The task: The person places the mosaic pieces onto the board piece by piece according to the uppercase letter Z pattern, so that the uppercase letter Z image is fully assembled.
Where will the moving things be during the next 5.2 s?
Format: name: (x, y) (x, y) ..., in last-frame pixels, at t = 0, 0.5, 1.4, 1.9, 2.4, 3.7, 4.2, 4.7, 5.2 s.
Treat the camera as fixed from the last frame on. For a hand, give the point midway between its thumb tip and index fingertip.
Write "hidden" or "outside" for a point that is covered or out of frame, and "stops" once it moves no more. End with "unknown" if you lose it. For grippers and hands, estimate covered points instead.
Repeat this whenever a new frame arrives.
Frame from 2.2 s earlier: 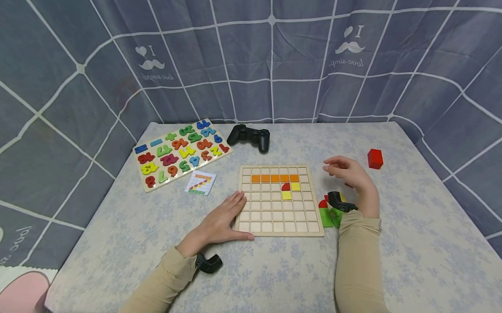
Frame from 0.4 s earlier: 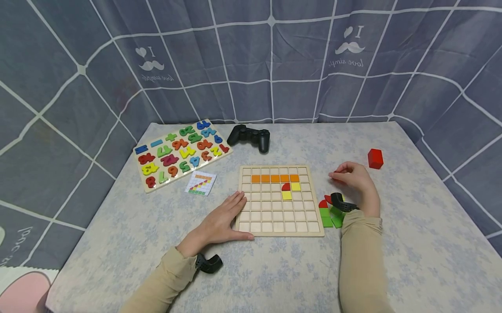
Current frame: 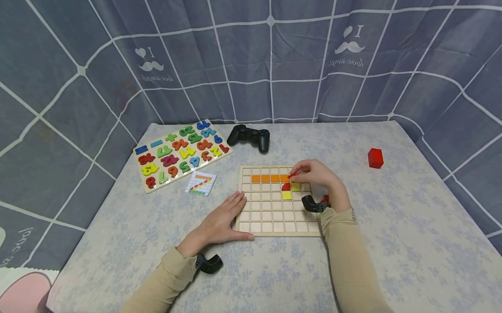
red quarter-circle tile: (293, 175) (278, 197) stops
yellow square tile: (340, 197) (340, 197) (340, 197) (340, 197) (339, 197) (310, 192) (276, 205) stops
right hand: (289, 177) (272, 195) (308, 167) (333, 185) (337, 192) (309, 192) (274, 203) (278, 202) (306, 193)

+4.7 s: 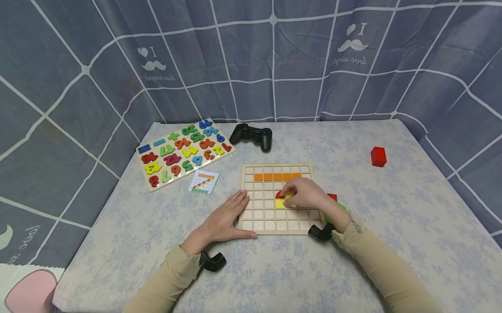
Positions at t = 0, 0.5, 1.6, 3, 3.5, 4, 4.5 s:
red quarter-circle tile: (333, 197) (333, 197) (331, 196) (303, 185) (269, 202) stops
right hand: (280, 201) (308, 192) (328, 195) (297, 186) (269, 200) (269, 202) (281, 201)

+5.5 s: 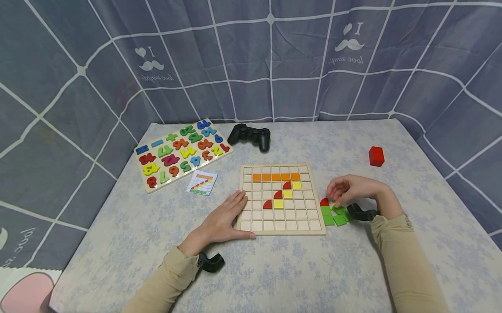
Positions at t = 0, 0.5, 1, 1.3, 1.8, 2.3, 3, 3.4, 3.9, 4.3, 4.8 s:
yellow square tile: hidden hidden hidden (337, 210) (336, 208) (336, 207) (268, 212) stops
green square tile: (338, 209) (337, 208) (331, 205) (329, 203) (326, 197) stops
right hand: (330, 202) (334, 206) (331, 207) (332, 204) (335, 209) (335, 208) (267, 211) (276, 205) (311, 201) (320, 203) (323, 203)

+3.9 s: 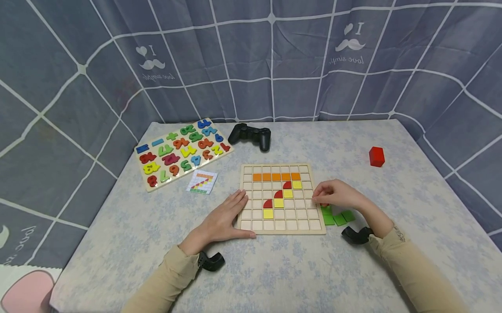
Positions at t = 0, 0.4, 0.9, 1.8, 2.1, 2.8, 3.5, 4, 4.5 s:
red quarter-circle tile: (324, 205) (323, 202) (324, 201) (325, 198) (290, 204) (257, 215) stops
right hand: (311, 201) (320, 203) (324, 203) (324, 201) (288, 206) (254, 213) (301, 190) (323, 185) (328, 188)

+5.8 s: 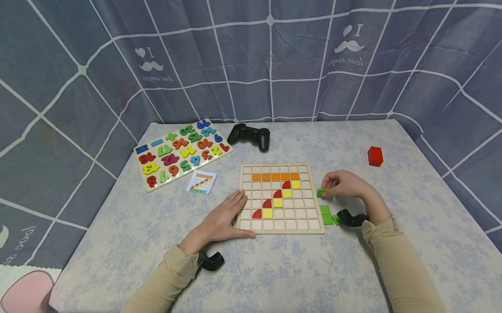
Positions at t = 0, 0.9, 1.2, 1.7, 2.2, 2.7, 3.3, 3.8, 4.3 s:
green square tile: (322, 192) (256, 225) stops
green square tile: (325, 210) (325, 210) (325, 210) (325, 210) (325, 210) (325, 210) (325, 210) (328, 209) (278, 217)
right hand: (321, 195) (256, 223) (261, 217) (298, 206) (316, 204) (321, 206) (323, 211) (329, 211) (278, 215)

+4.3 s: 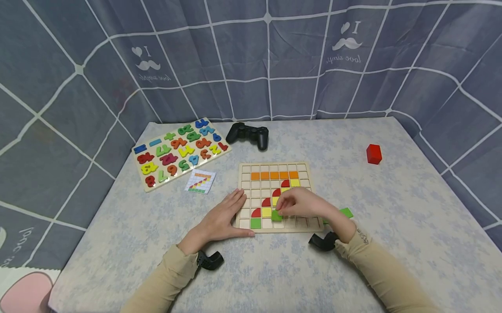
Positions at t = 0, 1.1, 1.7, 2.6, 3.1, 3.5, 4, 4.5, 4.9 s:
green square tile: (277, 216) (267, 223) stops
green square tile: (347, 212) (347, 212) (347, 212) (345, 210) (306, 201) (279, 218) (278, 222) stops
right hand: (277, 214) (305, 205) (336, 210) (342, 213) (307, 203) (278, 219) (280, 228) (305, 224) (320, 217)

